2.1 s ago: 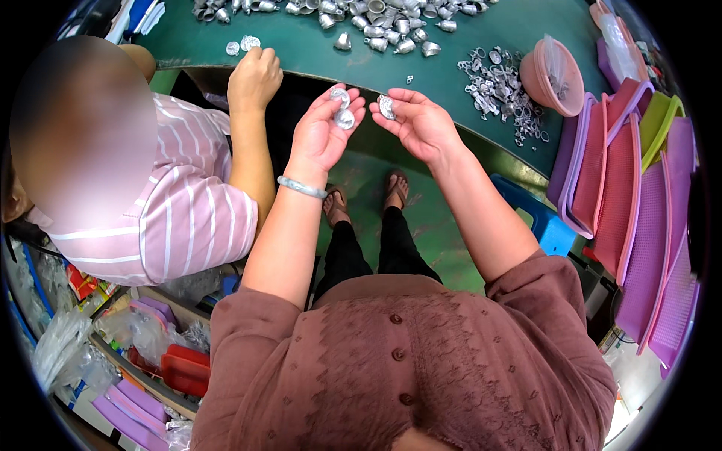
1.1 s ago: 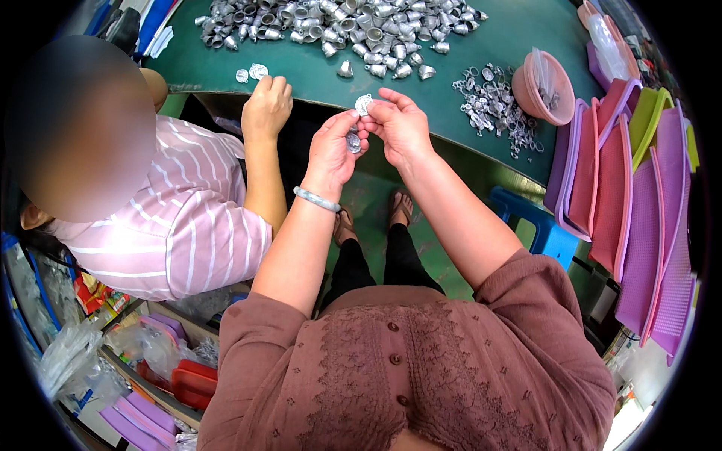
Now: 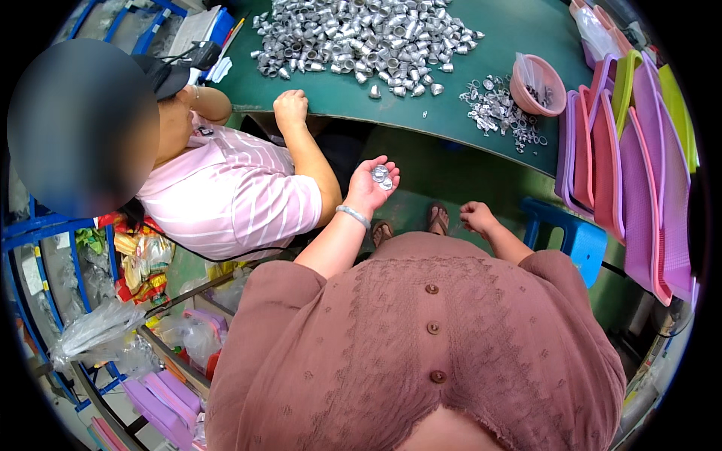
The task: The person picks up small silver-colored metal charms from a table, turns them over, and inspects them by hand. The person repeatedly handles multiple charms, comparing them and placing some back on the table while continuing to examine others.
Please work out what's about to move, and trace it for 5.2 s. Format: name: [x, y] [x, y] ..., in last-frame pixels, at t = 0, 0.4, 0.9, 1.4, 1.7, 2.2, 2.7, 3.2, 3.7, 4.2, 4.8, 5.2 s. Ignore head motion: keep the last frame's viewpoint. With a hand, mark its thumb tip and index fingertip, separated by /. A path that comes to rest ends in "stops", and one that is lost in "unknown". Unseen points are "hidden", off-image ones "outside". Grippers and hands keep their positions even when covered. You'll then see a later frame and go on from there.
bunch of silver charms: [382, 177] [384, 168] [391, 157] [441, 162] [485, 182] [520, 248] [577, 298] [611, 322] [621, 324] [600, 293] [520, 200] [501, 174]
left hand: [377, 160]/[385, 158] [371, 149]/[385, 151] [367, 143]/[379, 135] [424, 138]/[451, 134] [473, 148]/[505, 152] [526, 218]/[546, 221] [588, 282]/[597, 286] [620, 316]/[624, 313] [635, 305]/[635, 317] [609, 276]/[614, 275] [519, 188]/[531, 167] [500, 160]/[512, 140]
right hand: [461, 217]/[462, 213] [493, 222]/[494, 221] [492, 216]/[493, 213] [506, 226]/[508, 223] [507, 211]/[507, 202] [520, 279]/[550, 258] [579, 313]/[593, 308] [611, 349]/[620, 347] [612, 340]/[632, 339] [594, 309]/[612, 300] [528, 231]/[543, 204] [512, 210]/[515, 201]

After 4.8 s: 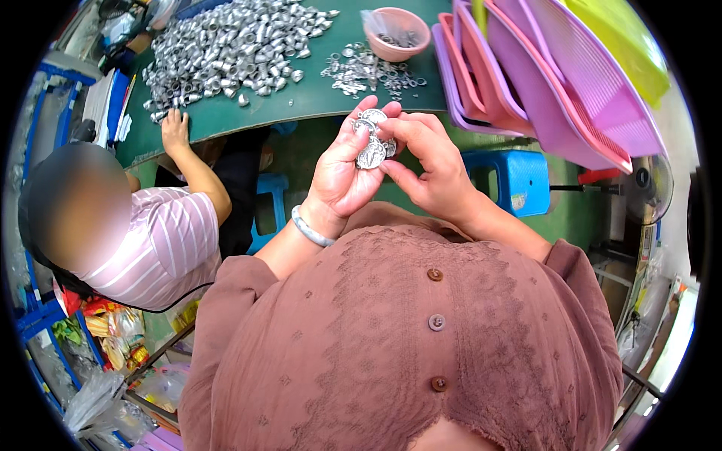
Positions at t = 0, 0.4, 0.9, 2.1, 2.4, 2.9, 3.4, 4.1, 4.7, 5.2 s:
bunch of silver charms: [373, 140] [341, 122] [355, 124] [378, 125] [382, 126] [392, 134] [407, 137] [408, 149] [333, 159] [315, 167]
left hand: [362, 127]/[375, 101] [331, 109]/[345, 84] [347, 112]/[359, 87] [372, 111]/[382, 87] [364, 103]/[388, 88] [364, 102]/[405, 93] [379, 103]/[420, 96] [387, 114]/[422, 106] [306, 134]/[333, 110] [288, 144]/[310, 118]
right hand: [391, 168]/[385, 128] [361, 153]/[353, 141] [373, 157]/[362, 145] [396, 159]/[389, 145] [401, 161]/[398, 146] [408, 166]/[409, 145] [420, 171]/[425, 143] [442, 140]/[436, 120] [377, 153]/[355, 141] [357, 163]/[337, 161]

